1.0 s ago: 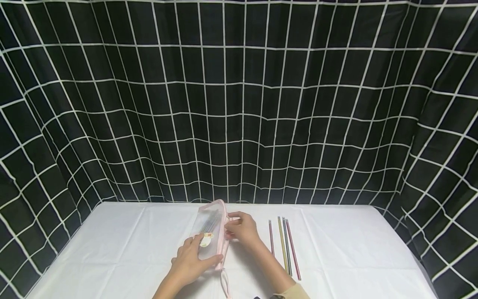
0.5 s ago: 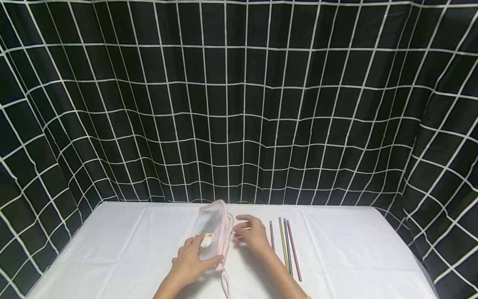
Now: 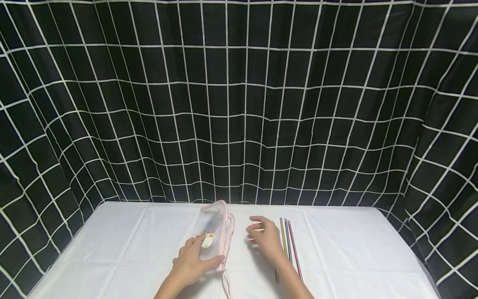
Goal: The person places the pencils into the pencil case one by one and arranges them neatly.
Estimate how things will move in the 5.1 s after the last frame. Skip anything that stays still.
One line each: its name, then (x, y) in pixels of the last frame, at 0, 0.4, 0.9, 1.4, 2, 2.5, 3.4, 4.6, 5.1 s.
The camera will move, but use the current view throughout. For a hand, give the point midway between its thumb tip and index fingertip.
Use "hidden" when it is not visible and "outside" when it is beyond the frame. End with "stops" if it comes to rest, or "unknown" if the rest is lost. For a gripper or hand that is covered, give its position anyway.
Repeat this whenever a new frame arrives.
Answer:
red pencil: (276, 273) (276, 273) (276, 273) (276, 273) (271, 252) (269, 253) (267, 253) (262, 248) (254, 247)
right hand: (258, 217) (265, 216) (274, 215) (277, 218) (277, 220) (274, 227) (275, 230) (272, 226) (266, 225)

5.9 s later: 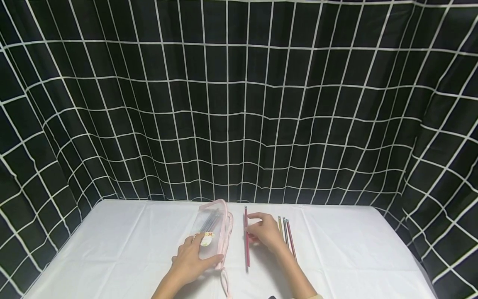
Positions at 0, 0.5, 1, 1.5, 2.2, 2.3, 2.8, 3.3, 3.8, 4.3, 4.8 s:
red pencil: (246, 238) (241, 236) (236, 234) (229, 232) (224, 234) (223, 235) hidden hidden hidden hidden hidden
right hand: (256, 217) (252, 215) (248, 212) (243, 211) (238, 214) (237, 214) (236, 217) (237, 217) (244, 219) (257, 217) (268, 215)

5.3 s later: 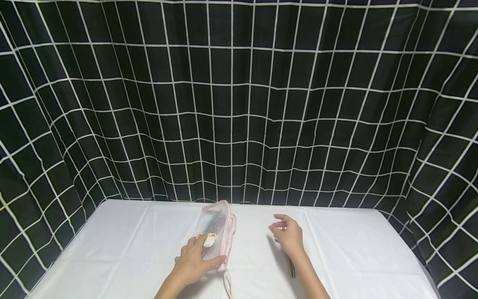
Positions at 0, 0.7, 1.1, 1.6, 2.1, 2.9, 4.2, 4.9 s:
yellow pencil: (290, 266) (290, 266) (286, 248) (281, 248) (275, 250) (271, 250) (269, 245) (257, 242)
right hand: (280, 215) (288, 215) (287, 217) (284, 221) (279, 227) (277, 230) (277, 224) (267, 222)

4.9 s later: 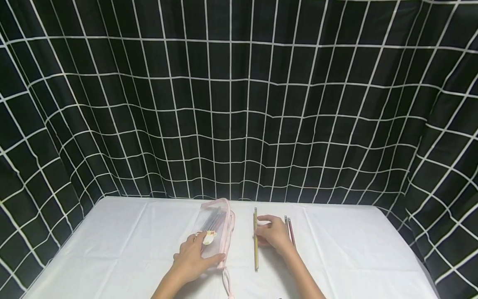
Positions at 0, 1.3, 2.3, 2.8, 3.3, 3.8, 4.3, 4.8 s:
yellow pencil: (255, 239) (236, 234) (227, 232) hidden hidden hidden hidden hidden
right hand: (266, 219) (248, 213) (241, 211) (239, 214) (242, 215) (250, 215) (264, 213) (277, 211)

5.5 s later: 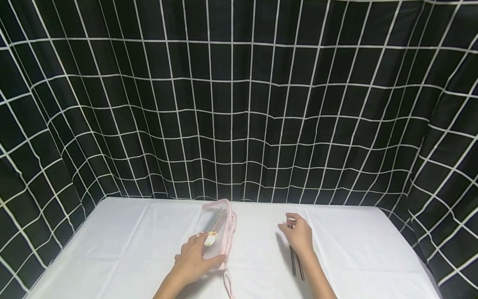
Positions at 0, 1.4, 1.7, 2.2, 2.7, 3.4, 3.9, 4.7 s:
dark green pencil: (291, 252) (279, 246) (278, 247) (280, 247) (278, 247) (273, 245) (262, 243) (245, 234)
right hand: (290, 212) (283, 223) (282, 225) (283, 225) (284, 224) (280, 221) (270, 219) (254, 211)

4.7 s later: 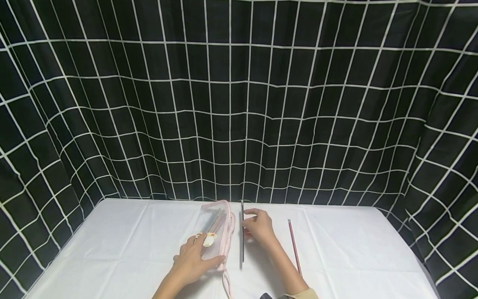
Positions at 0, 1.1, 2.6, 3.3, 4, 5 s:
dark green pencil: (242, 233) (228, 234) hidden hidden hidden hidden
right hand: (253, 212) (243, 212) (251, 217) (267, 216) (286, 212) (295, 223)

